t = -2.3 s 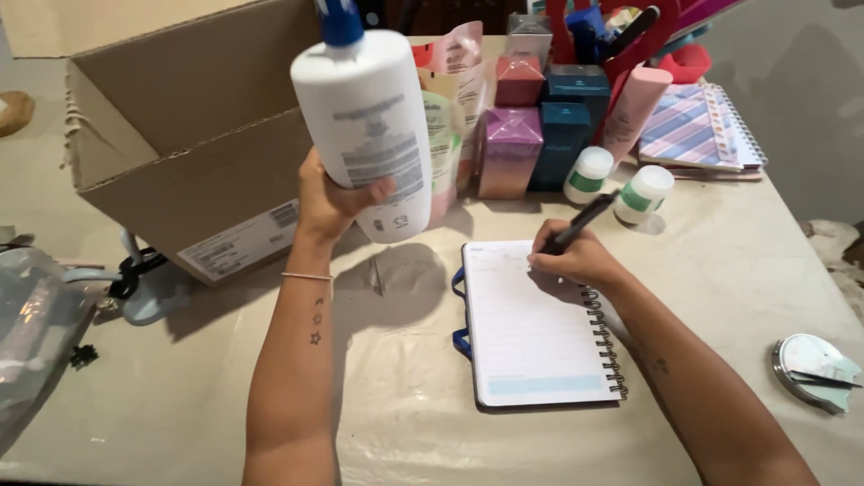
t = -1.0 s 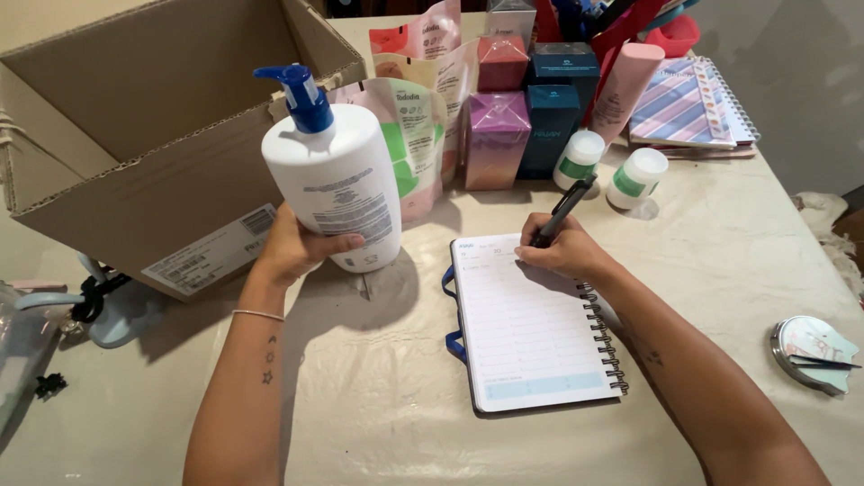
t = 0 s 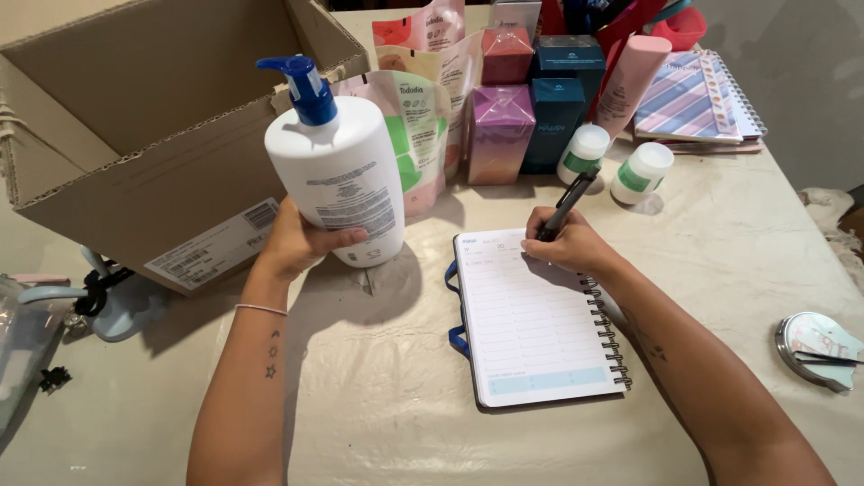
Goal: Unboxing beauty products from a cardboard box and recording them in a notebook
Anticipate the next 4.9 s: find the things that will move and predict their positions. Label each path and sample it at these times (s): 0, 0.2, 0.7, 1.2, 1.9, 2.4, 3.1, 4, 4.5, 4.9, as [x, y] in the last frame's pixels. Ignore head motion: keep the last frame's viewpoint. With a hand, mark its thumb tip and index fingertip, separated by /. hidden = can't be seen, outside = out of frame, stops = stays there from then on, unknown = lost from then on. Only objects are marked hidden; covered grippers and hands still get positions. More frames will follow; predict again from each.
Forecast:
black pen: [564, 207] [563, 207] [562, 207] [569, 200] [565, 242] [640, 188] [549, 212] stops
right hand: [525, 248]/[528, 243] [525, 250]/[528, 244] [527, 247]/[530, 242] [529, 245]/[531, 241] [562, 190]/[557, 188] [562, 188]/[576, 180] [501, 252]/[503, 242] stops

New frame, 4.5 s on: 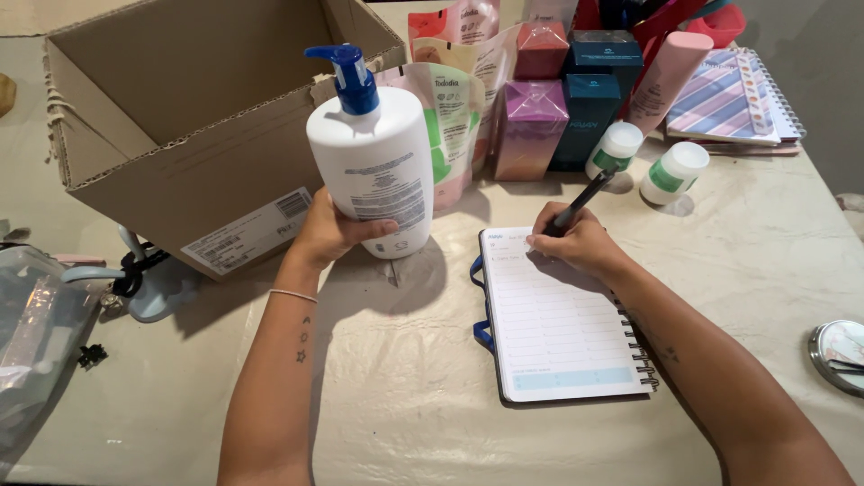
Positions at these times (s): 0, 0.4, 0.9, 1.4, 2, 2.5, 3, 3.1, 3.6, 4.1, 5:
black pen: [575, 208] [573, 207] [573, 206] [573, 206] [572, 204] [628, 193] [632, 175] [639, 169] [656, 188] [638, 196] [575, 231]
left hand: [411, 234]/[394, 185] [410, 234]/[393, 186] [410, 234]/[392, 183] [409, 234]/[391, 183] [407, 234]/[389, 183] [404, 234]/[388, 184] [408, 230]/[393, 186] [407, 231]/[391, 186] [405, 233]/[387, 184] [397, 231]/[382, 186] [400, 235]/[372, 197]
right hand: [530, 244]/[528, 235] [526, 247]/[526, 239] [524, 249]/[524, 241] [527, 246]/[528, 239] [531, 247]/[531, 240] [560, 209]/[569, 197] [571, 213]/[584, 204] [575, 210]/[587, 201] [590, 186]/[612, 172] [595, 184]/[606, 171] [495, 262]/[495, 198]

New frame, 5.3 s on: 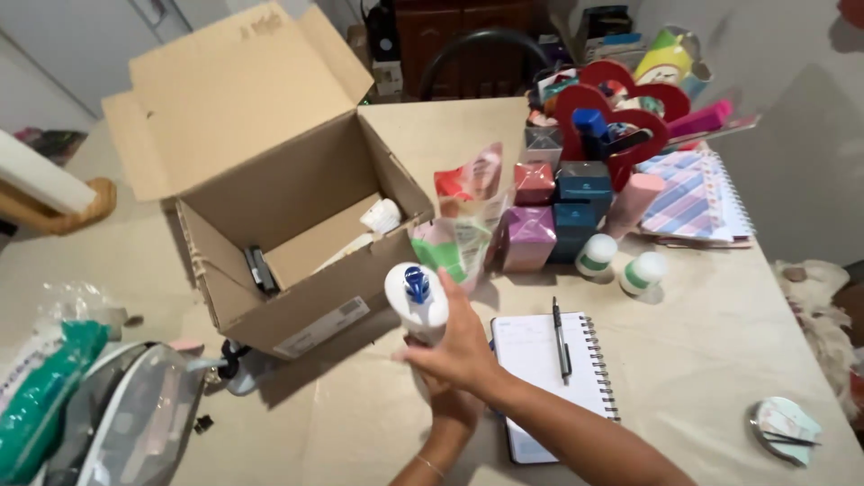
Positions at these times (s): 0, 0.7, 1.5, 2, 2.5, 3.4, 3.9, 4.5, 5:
white lotion bottle with blue pump: [419, 308] [473, 299] [717, 275] [708, 240] stops
white lotion bottle with blue pump: [346, 250] [346, 250] [346, 250] [346, 250] [346, 250] [343, 300] [330, 288] [327, 300] [292, 236]
left hand: [479, 363]/[416, 328] [479, 357]/[426, 308] [528, 400]/[519, 353] [527, 403]/[517, 357] [340, 282]/[334, 274] [229, 288]/[235, 273] [213, 286]/[220, 270] [215, 297]/[229, 272] [218, 291]/[227, 262]
right hand: [399, 359]/[440, 270] [471, 308]/[508, 266] [737, 262]/[791, 236] [723, 238]/[760, 194] unknown

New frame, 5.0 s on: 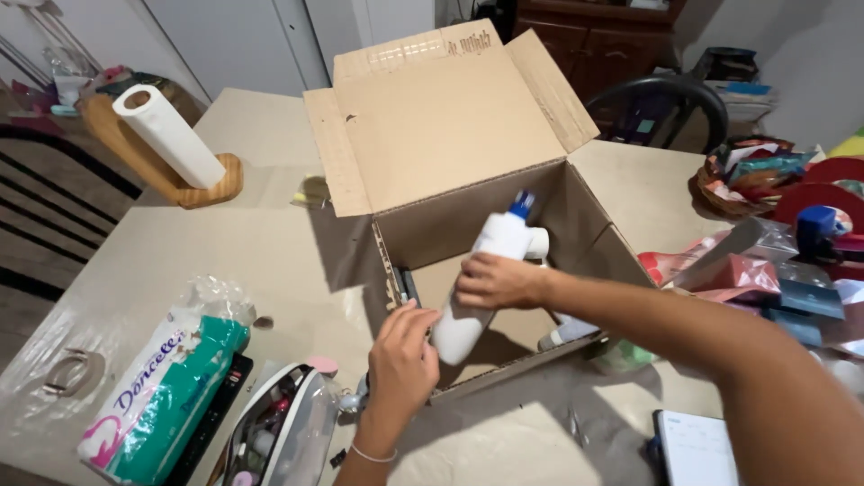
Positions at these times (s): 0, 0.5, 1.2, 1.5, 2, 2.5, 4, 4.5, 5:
white lotion bottle with blue pump: [482, 283] [660, 265] [796, 358] [810, 381] [830, 390] [829, 389] [793, 391] [793, 392] [808, 384]
left hand: [420, 340]/[437, 312] [595, 300]/[609, 245] [789, 419]/[743, 334] [786, 427]/[759, 362] [829, 447]/[793, 373] [816, 446]/[789, 375] [818, 425]/[757, 389] [827, 431]/[760, 390] outside/[795, 395]
right hand: [472, 296]/[466, 294] [665, 301]/[646, 299] [846, 475]/outside outside outside outside outside outside outside

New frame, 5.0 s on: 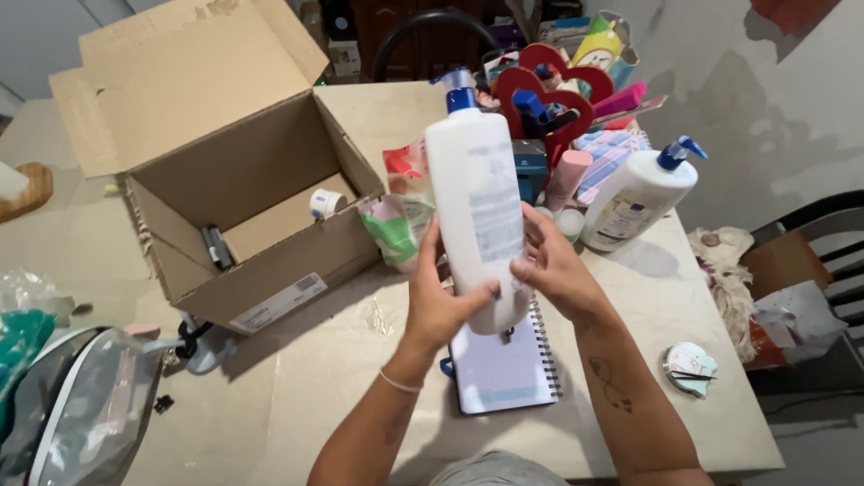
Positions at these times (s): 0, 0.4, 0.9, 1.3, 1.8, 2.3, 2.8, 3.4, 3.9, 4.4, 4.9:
white lotion bottle with blue pump: [479, 213] [589, 252] [659, 243] [645, 251] [645, 239] [637, 238] stops
small white cream jar with blue label: [327, 204] [327, 204] [327, 204] [327, 204] [327, 204] [327, 204] [327, 204] [332, 203] [315, 175] [417, 232] [472, 261]
left hand: [495, 284]/[433, 214] [544, 298]/[559, 283] [523, 305]/[524, 275] [466, 345]/[466, 306] [467, 353]/[470, 308] [356, 280]/[352, 268] [210, 256]/[205, 251] [188, 261]/[201, 240] [213, 246]/[200, 231] [427, 254]/[386, 203] [457, 263]/[455, 226]
right hand: [505, 267]/[520, 204] [555, 296]/[575, 253] [650, 271]/[670, 222] [638, 279]/[645, 250] [642, 270]/[661, 249] [551, 233]/[564, 229] [311, 208]/[301, 193] [334, 201]/[312, 192] [311, 177]/[315, 159] [406, 253]/[420, 211] [464, 290]/[472, 253]

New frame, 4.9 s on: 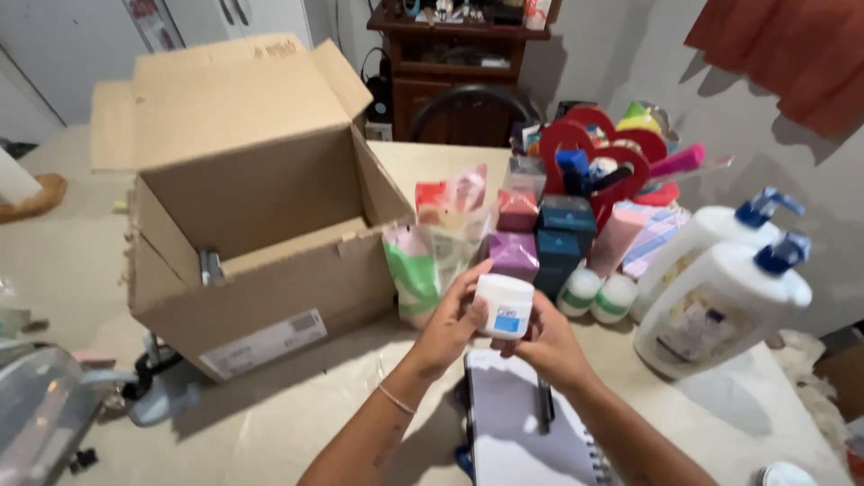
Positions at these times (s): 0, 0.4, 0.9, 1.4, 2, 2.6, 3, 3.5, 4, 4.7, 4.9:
black pen: [544, 396] [544, 396] [548, 373] [544, 323] [562, 332] [523, 328] [522, 344] [520, 346] [522, 343] [532, 339] [532, 336]
small white cream jar with blue label: [504, 306] [514, 328] [509, 336] [449, 316] [439, 329] stops
left hand: [489, 302]/[487, 261] [525, 379]/[499, 295] [521, 381]/[493, 299] [460, 330]/[440, 292] [442, 317]/[432, 307] [436, 312]/[428, 308] stops
right hand: [491, 343]/[503, 299] [533, 374]/[546, 344] [536, 365]/[553, 374] [549, 344]/[555, 298] [556, 320]/[545, 327] [496, 342]/[496, 342] [481, 373]/[483, 362] [481, 376]/[481, 367] [484, 376]/[483, 367] [491, 370]/[493, 362] [496, 370]/[495, 365]

